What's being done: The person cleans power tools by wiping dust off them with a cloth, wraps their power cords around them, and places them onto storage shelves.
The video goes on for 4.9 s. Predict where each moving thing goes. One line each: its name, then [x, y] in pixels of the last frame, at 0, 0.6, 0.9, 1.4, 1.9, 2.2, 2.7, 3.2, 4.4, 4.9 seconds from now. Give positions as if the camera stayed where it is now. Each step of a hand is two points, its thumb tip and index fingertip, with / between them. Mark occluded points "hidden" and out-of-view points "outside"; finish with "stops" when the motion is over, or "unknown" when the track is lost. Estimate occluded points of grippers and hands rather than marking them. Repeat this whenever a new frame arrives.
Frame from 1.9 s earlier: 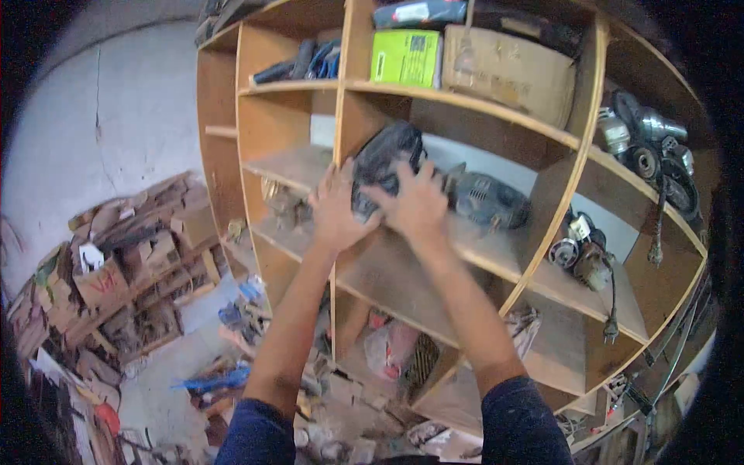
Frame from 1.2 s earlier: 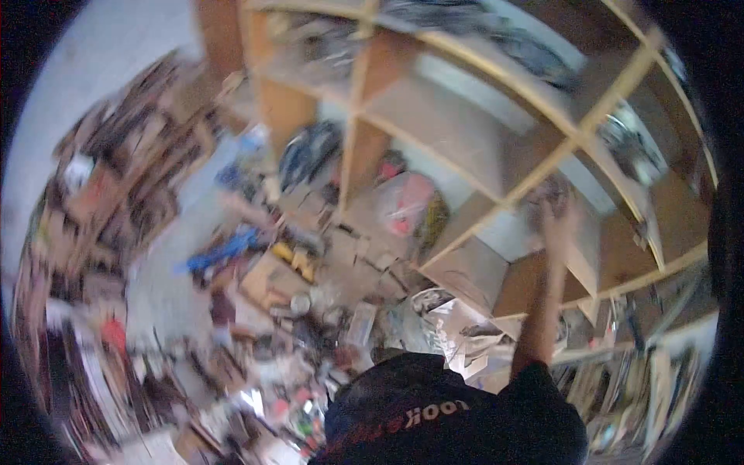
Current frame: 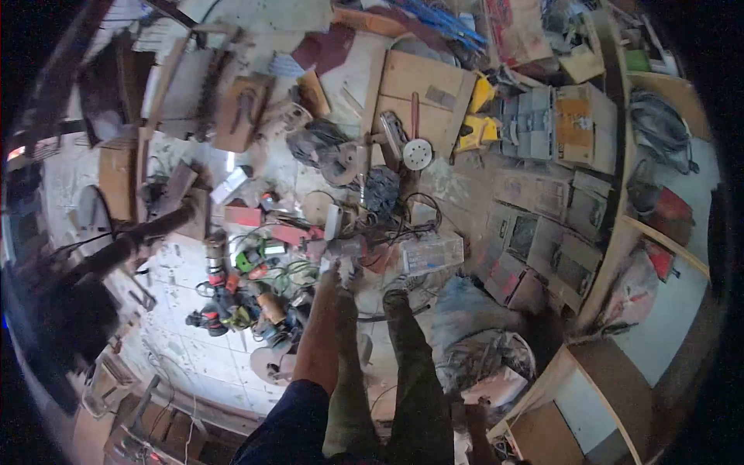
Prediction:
dusty whitish cloth: [516, 398] [474, 395] [504, 378] outside hidden outside hidden hidden hidden hidden
silver trim router with red band: [339, 249] [334, 269] [338, 315] [416, 425] outside hidden hidden hidden hidden hidden
left hand: [347, 268]/[338, 265] [330, 259]/[329, 259] [327, 310]/[335, 305] [419, 429]/[415, 408] outside unknown
right hand: [466, 407]/[465, 403] [475, 383]/[478, 376] [492, 361]/[498, 347] [485, 456]/[471, 431] unknown

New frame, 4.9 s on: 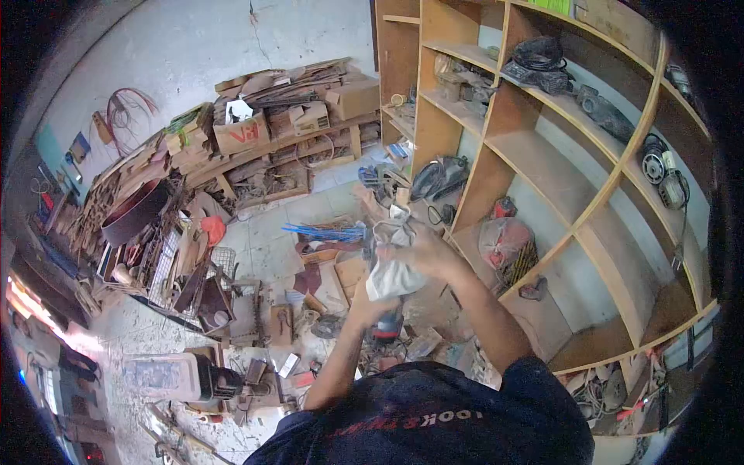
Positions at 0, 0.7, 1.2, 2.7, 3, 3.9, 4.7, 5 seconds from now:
dusty whitish cloth: [394, 266] [428, 227] [414, 317] [452, 303] [460, 292] [419, 308] [627, 256] [609, 245]
silver trim router with red band: [385, 300] [377, 291] [337, 257] [261, 258] [239, 268] [333, 283] [349, 298] [362, 296]
left hand: [400, 295]/[388, 263] [388, 297]/[390, 273] [321, 241]/[334, 226] [223, 251]/[253, 222] [205, 265]/[229, 233] [308, 268]/[330, 253] [322, 271]/[343, 264] [335, 270]/[360, 265]
right hand: [388, 244]/[396, 218] [428, 223]/[423, 221] [408, 308]/[405, 294] [445, 300]/[448, 283] [454, 295]/[458, 285] [416, 314]/[420, 303] [626, 256]/[640, 254] [445, 276]/[446, 260]

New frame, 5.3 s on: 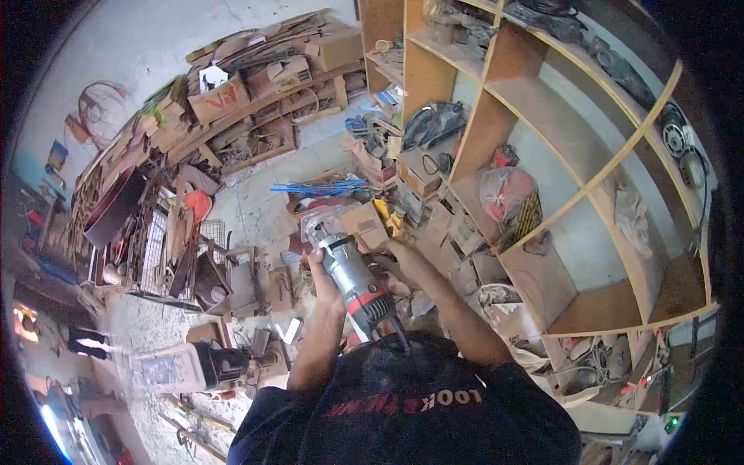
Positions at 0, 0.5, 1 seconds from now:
silver trim router with red band: [350, 276] [342, 266] [342, 256]
left hand: [318, 247]/[346, 236] [345, 252]/[341, 241] [311, 234]/[331, 222]
right hand: [377, 258]/[373, 250] [371, 237]/[369, 243] [390, 269]/[385, 269]

